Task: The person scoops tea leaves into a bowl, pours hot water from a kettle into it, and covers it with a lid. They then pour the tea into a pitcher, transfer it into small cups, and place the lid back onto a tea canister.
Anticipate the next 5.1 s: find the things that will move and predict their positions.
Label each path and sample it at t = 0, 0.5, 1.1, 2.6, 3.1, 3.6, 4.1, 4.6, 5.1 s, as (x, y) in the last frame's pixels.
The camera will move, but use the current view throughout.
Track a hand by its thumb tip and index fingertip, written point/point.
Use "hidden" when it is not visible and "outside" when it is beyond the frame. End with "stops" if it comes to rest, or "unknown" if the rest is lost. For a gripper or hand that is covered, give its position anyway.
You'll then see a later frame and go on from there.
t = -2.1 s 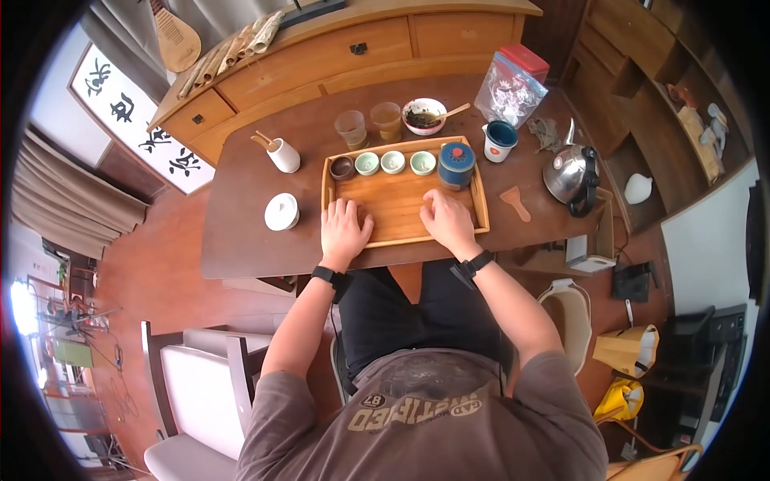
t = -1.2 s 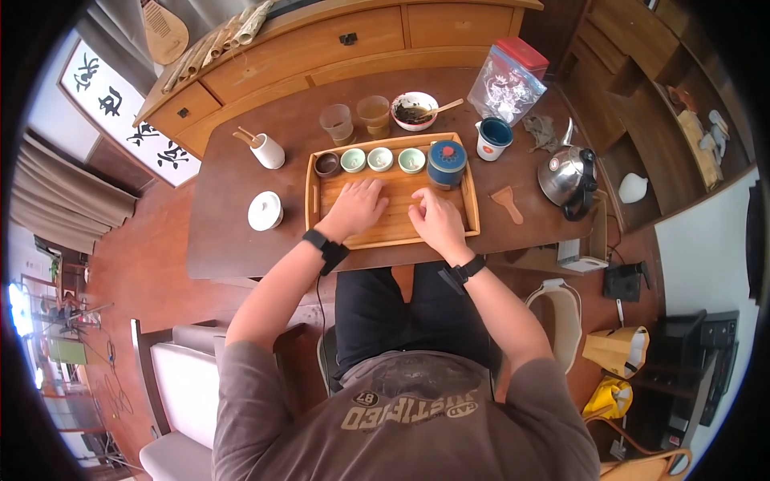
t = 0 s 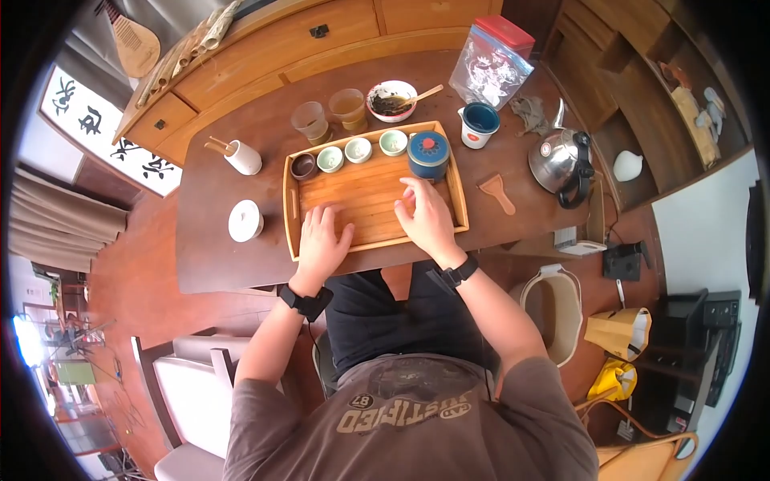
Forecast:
white gaiwan bowl: (247, 222) (247, 222) (247, 222) (276, 210) (342, 211) (333, 214) stops
white gaiwan lid: (244, 220) (244, 220) (244, 220) (273, 205) (339, 208) (332, 211) stops
blue lid with red knob: (428, 148) (428, 148) (428, 148) (428, 148) (428, 148) (428, 148) (414, 133) (414, 127) (417, 205)
left hand: (352, 227)/(343, 209) (344, 227)/(333, 208) (344, 230)/(332, 210) (288, 222)/(257, 183) (347, 228)/(328, 185) (319, 208)/(309, 193) (317, 208)/(310, 202) stops
right hand: (399, 203)/(404, 182) (395, 190)/(403, 166) (403, 209)/(405, 198) (402, 208)/(405, 194) (403, 206)/(404, 194) (404, 209)/(404, 195) (412, 122)/(417, 106) (410, 127)/(424, 127) (418, 205)/(426, 200)

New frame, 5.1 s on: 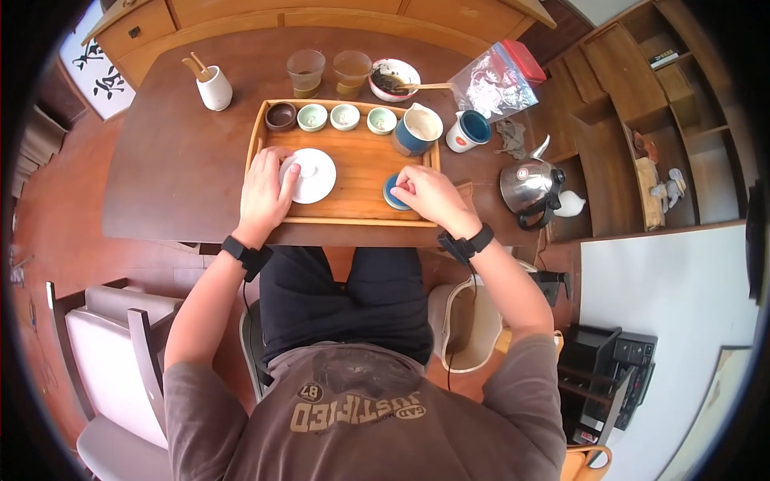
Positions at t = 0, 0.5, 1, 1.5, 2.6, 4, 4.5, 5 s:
blue lid with red knob: (398, 191) (400, 193) (400, 193) (400, 193) (400, 193) (396, 178) (421, 120) (425, 121)
blue tea infuser cup: (474, 126) (473, 124) (474, 124) (475, 123) (422, 122) (422, 123) hidden hidden
right hand: (397, 191)/(406, 188) (465, 127)/(478, 112) (462, 131)/(482, 108) (465, 129)/(484, 105) (414, 134)/(426, 98) (404, 181)/(406, 170) (424, 120)/(430, 112) (419, 129)/(426, 108)

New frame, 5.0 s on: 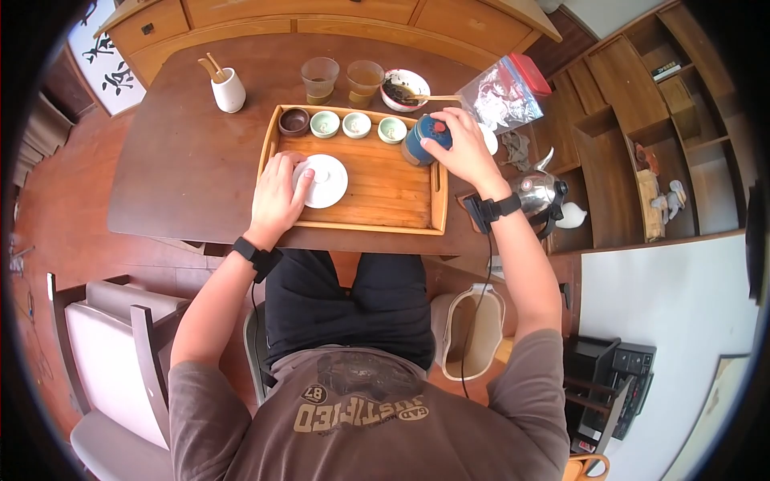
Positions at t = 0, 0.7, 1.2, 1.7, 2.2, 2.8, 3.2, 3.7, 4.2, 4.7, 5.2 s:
white gaiwan bowl: (322, 183) (322, 183) (322, 183) (322, 183) (323, 183) (320, 181) (319, 181) (362, 181) (373, 181) stops
white gaiwan lid: (321, 178) (321, 178) (321, 178) (321, 178) (321, 179) (320, 177) (320, 179) (361, 177) (366, 179) (303, 164) (312, 189)
blue lid with red knob: (436, 132) (434, 131) (498, 137) (484, 163) stops
blue ceramic tea canister: (422, 144) (423, 144) (480, 144) (469, 174) (471, 174) (471, 172) (473, 173) stops
left hand: (309, 170)/(299, 163) (310, 171)/(301, 162) (310, 171)/(301, 162) (310, 171)/(302, 161) (312, 173)/(301, 161) (323, 191)/(309, 162) (327, 207)/(313, 151) (362, 205)/(360, 151) (365, 188)/(365, 170) (302, 166)/(300, 154) (312, 186)/(314, 172)
right hand: (429, 140)/(437, 119) (422, 151)/(430, 106) (475, 155)/(497, 106) (468, 179)/(487, 138) (467, 177)/(494, 140) (466, 178)/(499, 139) (467, 180)/(501, 148) (435, 207)/(436, 193) (411, 214)/(412, 203) stops

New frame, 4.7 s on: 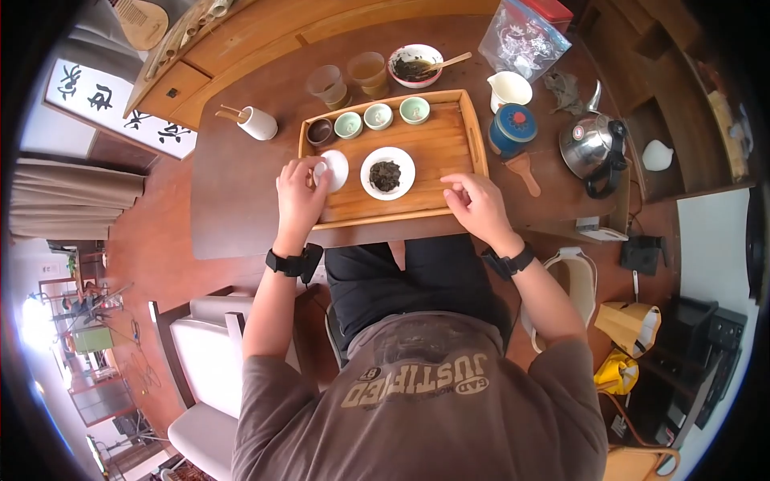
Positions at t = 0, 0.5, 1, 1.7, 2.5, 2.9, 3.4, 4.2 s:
white gaiwan bowl: (387, 173) (387, 173) (388, 177) (402, 80) (392, 33) (403, 32) stops
white gaiwan lid: (330, 172) (347, 191) stops
wooden tea scoop: (450, 61) (450, 61) (450, 61) (451, 56) (451, 48) (413, 21) (406, 27) (412, 32)
left hand: (329, 175)/(324, 164) (345, 189)/(343, 175) (369, 159)/(369, 163) (376, 74)/(386, 67) (380, 39)/(370, 23) (391, 39)/(378, 22) (385, 38)/(373, 22) (395, 41)/(382, 18)
right hand: (448, 194)/(446, 182) (445, 195)/(444, 179) (407, 173)/(408, 167) (425, 53)/(423, 45) (474, 40)/(472, 45) (437, 19)/(436, 18) (424, 21)/(424, 31) (431, 34)/(431, 39)

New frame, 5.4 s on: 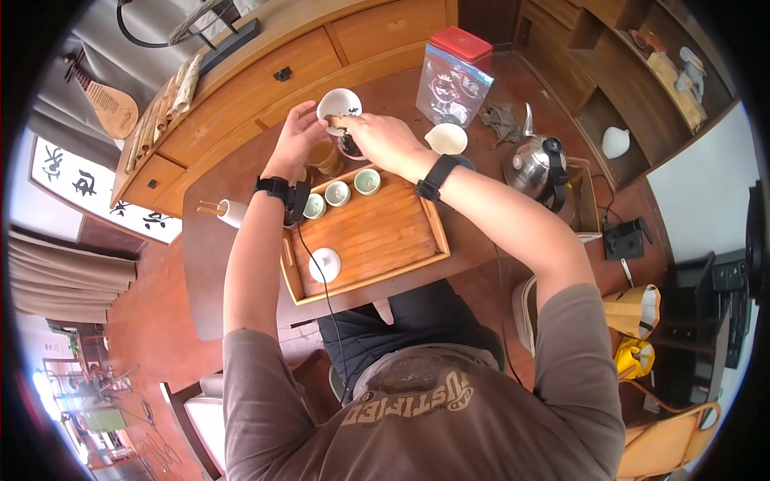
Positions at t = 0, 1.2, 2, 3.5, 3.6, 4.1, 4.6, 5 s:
wooden tea scoop: (339, 121) (344, 123) (352, 122) (350, 115) (350, 120) (345, 127) (352, 134) (349, 127)
left hand: (324, 119)/(314, 104) (319, 123)/(314, 108) (335, 127)/(322, 109) (338, 127)/(324, 108) (339, 126)/(325, 107) (328, 118)/(312, 110) (326, 114)/(308, 113) (334, 117)/(316, 111)
right hand: (359, 135)/(342, 121) (354, 128)/(351, 124) (364, 128)/(358, 127) (365, 125)/(363, 125) (364, 129)/(363, 128) (364, 144)/(355, 129) (373, 164)/(366, 140) (372, 155)/(362, 132)

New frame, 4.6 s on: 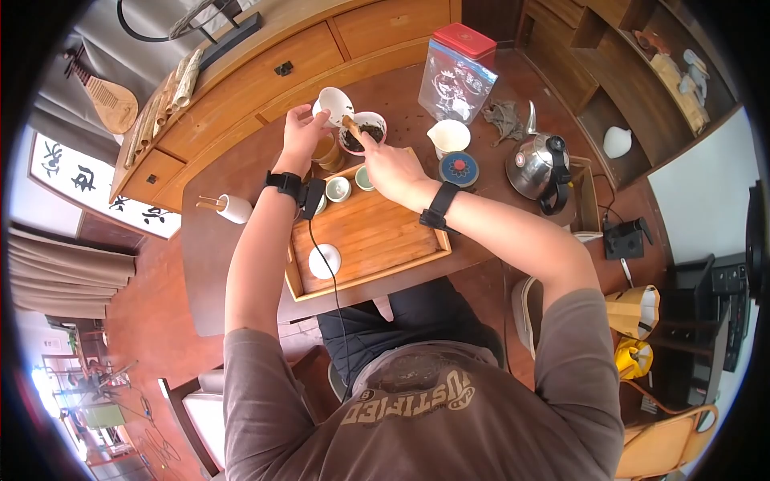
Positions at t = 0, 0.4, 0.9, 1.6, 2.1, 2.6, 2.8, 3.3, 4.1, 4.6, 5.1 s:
white gaiwan bowl: (334, 107) (342, 107) (352, 109) (342, 110) (334, 109) (335, 113) (338, 112) (333, 114) (327, 113) stops
wooden tea scoop: (354, 129) (351, 122) (350, 121) (365, 120) (352, 128) (366, 129) (357, 122) (365, 126) (370, 132) (370, 127) (370, 136)
left hand: (328, 109)/(309, 107) (335, 112)/(317, 106) (340, 119)/(327, 103) (335, 119)/(322, 103) (324, 111)/(308, 108) (327, 114)/(311, 108) (329, 113)/(312, 108) (322, 113)/(307, 112) (315, 112)/(303, 114) (306, 111)/(309, 117) (303, 110)/(308, 117)
right hand: (375, 160)/(368, 135) (374, 151)/(364, 127) (364, 146)/(354, 123) (374, 152)/(371, 117) (374, 162)/(367, 133) (381, 166)/(375, 134) (378, 164)/(373, 129) (379, 166)/(375, 134) (380, 167)/(374, 137) (378, 167)/(380, 139) (377, 159)/(378, 143)

